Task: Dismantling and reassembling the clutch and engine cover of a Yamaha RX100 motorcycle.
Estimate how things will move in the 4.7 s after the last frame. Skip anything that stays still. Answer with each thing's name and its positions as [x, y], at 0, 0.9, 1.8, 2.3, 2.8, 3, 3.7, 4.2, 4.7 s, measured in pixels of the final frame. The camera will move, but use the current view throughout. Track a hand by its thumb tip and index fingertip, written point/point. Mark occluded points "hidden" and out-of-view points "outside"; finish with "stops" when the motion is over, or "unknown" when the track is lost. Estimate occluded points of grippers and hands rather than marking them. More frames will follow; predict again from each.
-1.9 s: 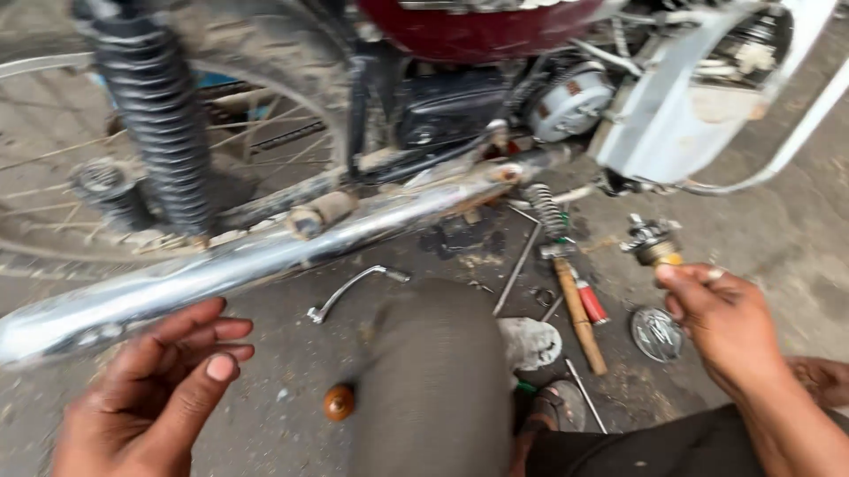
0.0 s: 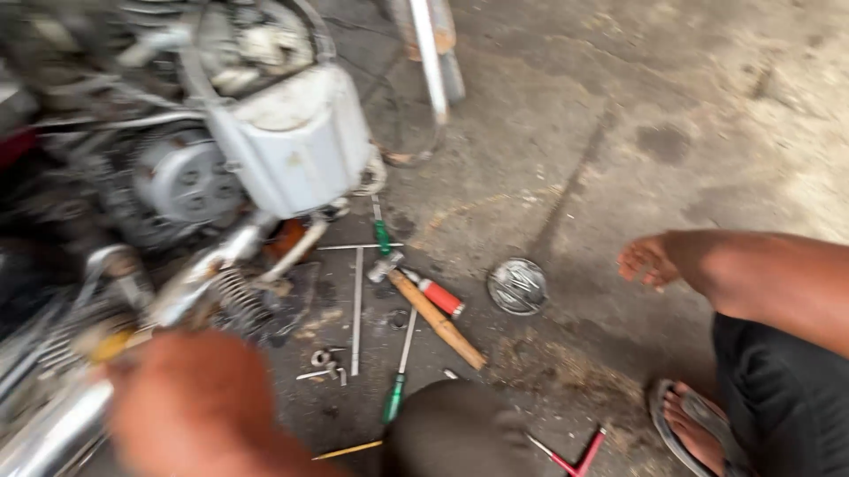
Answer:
kick-starter shaft with gear, spring and yellow collar: [96, 342] [44, 340] [124, 295] [116, 296] [113, 304] [82, 320] outside outside [84, 329]
left hand: [811, 313]/[710, 228] [106, 364]/[138, 341] [120, 306]/[151, 309] [128, 305]/[150, 303] [122, 344]/[141, 335] [38, 389]/[67, 360] outside outside [83, 397]/[140, 392]
right hand: [340, 278]/[351, 294] [28, 360]/[96, 345] [121, 321]/[164, 311] [123, 322]/[158, 309] [122, 319]/[147, 297] [83, 326]/[137, 310] outside/[202, 445] outside/[129, 447] [87, 333]/[136, 317]

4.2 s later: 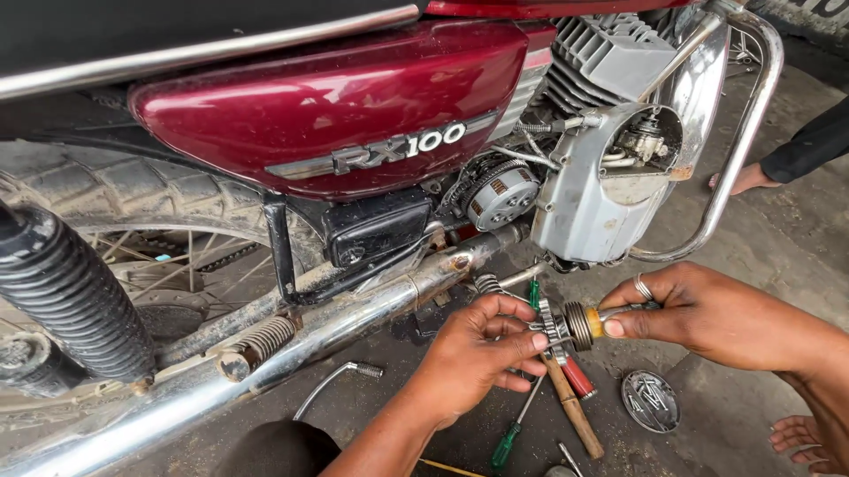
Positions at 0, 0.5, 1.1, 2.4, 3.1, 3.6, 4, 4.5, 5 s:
kick-starter shaft with gear, spring and yellow collar: [577, 326] [491, 255] [480, 234] [473, 220] [472, 217] [470, 217] stops
left hand: [535, 336]/[528, 318] [498, 292]/[502, 305] [475, 242]/[491, 260] [463, 225]/[476, 234] [463, 223]/[474, 230] [462, 223]/[474, 230] [462, 223]/[474, 230] [459, 223]/[469, 228] [459, 225]/[467, 228]
right hand: [606, 327]/[601, 328] [502, 258]/[516, 262] [486, 234]/[497, 240] [481, 236]/[485, 229] [480, 240]/[484, 229] [478, 241]/[482, 229] [476, 241]/[481, 230] [474, 241]/[474, 228] [472, 239]/[474, 226]

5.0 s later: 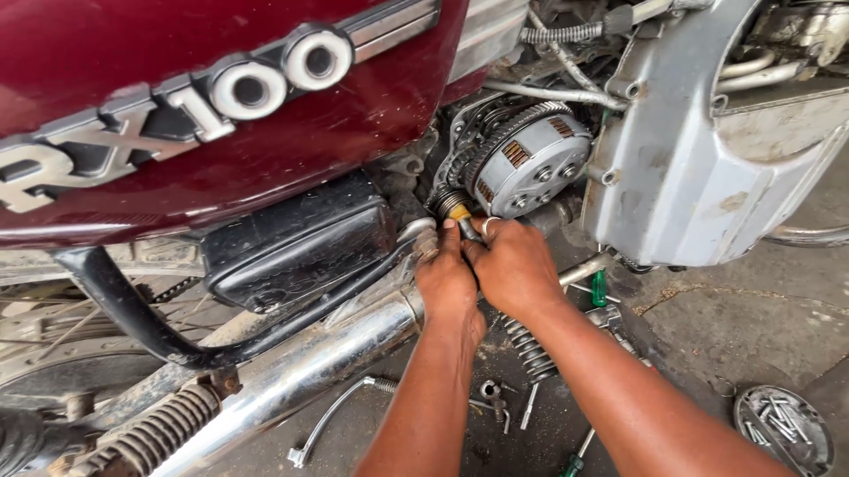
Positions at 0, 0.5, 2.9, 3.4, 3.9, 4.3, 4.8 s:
kick-starter shaft with gear, spring and yellow collar: [454, 207] [447, 213] hidden [464, 248] [431, 226] [435, 234] [438, 234]
pliers with pink-red handles: hidden hidden hidden hidden hidden [618, 475] outside
right hand: [466, 246]/[470, 223] [467, 257]/[478, 244] unknown

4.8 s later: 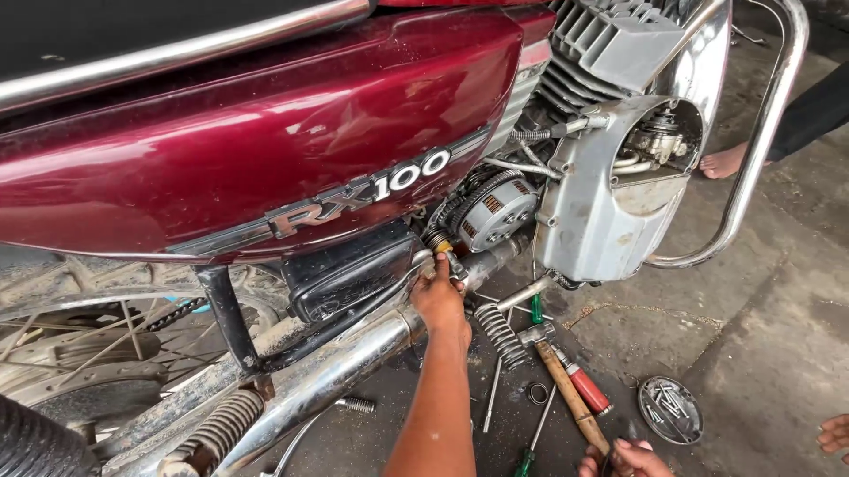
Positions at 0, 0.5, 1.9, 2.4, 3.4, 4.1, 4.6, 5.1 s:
kick-starter shaft with gear, spring and yellow collar: [440, 244] [440, 245] [437, 248] [435, 239] [439, 237] [440, 233] [439, 231] [437, 223]
pliers with pink-red handles: [633, 444] [495, 281] [473, 269] [481, 279] [482, 274] [483, 273] [480, 272] [467, 282]
left hand: [440, 254]/[448, 267] [443, 257]/[448, 257] [442, 252]/[443, 250] [433, 259]/[447, 254] [431, 232]/[445, 229] stops
right hand: [621, 438]/[617, 430] [537, 332]/[530, 299] [514, 302]/[513, 288] [520, 310]/[521, 303] [514, 312]/[517, 297] [509, 303]/[513, 294] [507, 305]/[512, 293] [478, 331]/[495, 317]

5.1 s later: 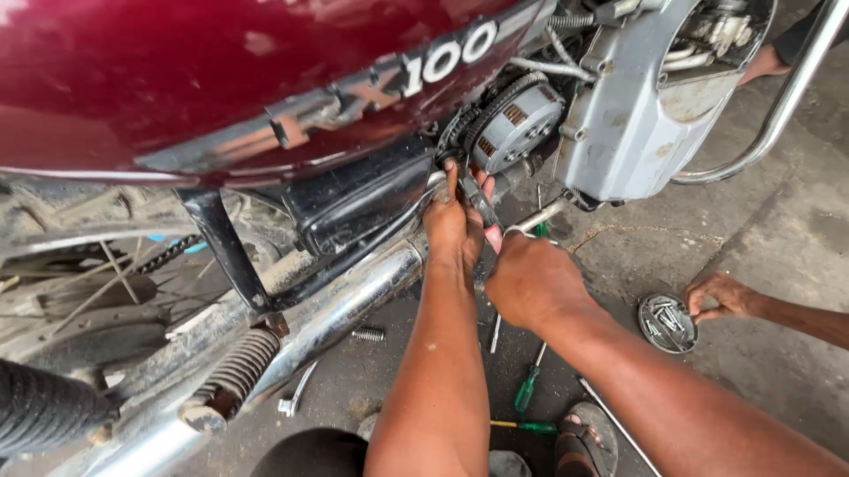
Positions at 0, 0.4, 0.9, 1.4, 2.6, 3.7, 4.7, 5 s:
pliers with pink-red handles: [487, 225] [490, 238] [506, 236] [529, 216] [522, 229] [518, 203] [518, 211] [514, 217]
left hand: [449, 167]/[462, 168] [460, 166]/[465, 168] [459, 168]/[465, 184] [462, 161]/[457, 163] [472, 161]/[458, 163] [474, 166]/[451, 180] [461, 156]/[469, 184] [460, 157]/[470, 179]
right hand: [500, 276]/[517, 261] [492, 279]/[500, 284] [498, 274]/[497, 278] [542, 268]/[537, 264] [535, 259]/[518, 243] [529, 241]/[526, 230] [530, 246]/[519, 238] [531, 245]/[520, 225]

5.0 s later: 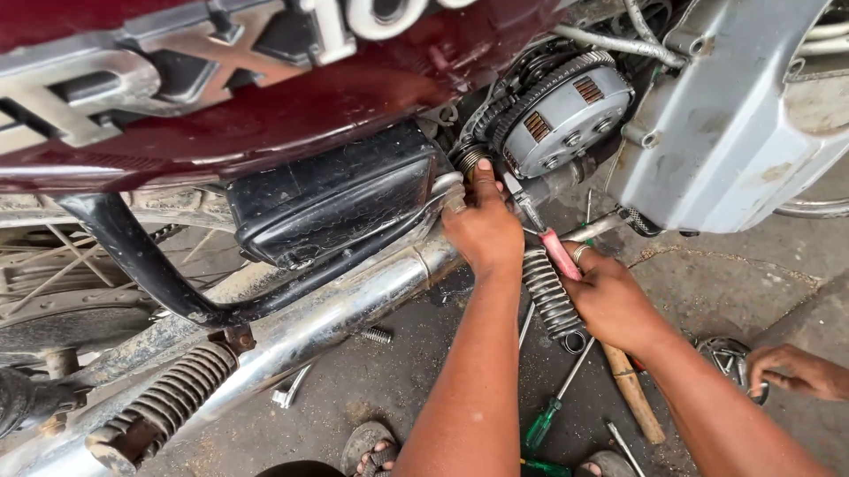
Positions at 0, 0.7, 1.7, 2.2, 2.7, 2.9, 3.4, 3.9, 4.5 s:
kick-starter shaft with gear, spring and yellow collar: [474, 162] [468, 161] [474, 185] [464, 183] [469, 183] [467, 178] [469, 180] [471, 186] [469, 189]
pliers with pink-red handles: [547, 237] [536, 228] [629, 341] [614, 323] [601, 319] [604, 318] [611, 325] [625, 337] [619, 356]
left hand: [483, 160]/[494, 187] [478, 159]/[489, 181] [486, 193]/[500, 214] [478, 191]/[489, 204] [481, 192]/[488, 196] [475, 189]/[484, 191] [477, 191]/[485, 191] [480, 194]/[486, 195] [475, 199]/[490, 200]
right hand: [564, 277]/[553, 248] [555, 273]/[544, 246] [654, 404]/[652, 374] [621, 389]/[622, 363] [608, 381]/[610, 361] [605, 379]/[613, 369] [610, 386]/[616, 376] [631, 397]/[637, 389] [622, 409]/[625, 396]

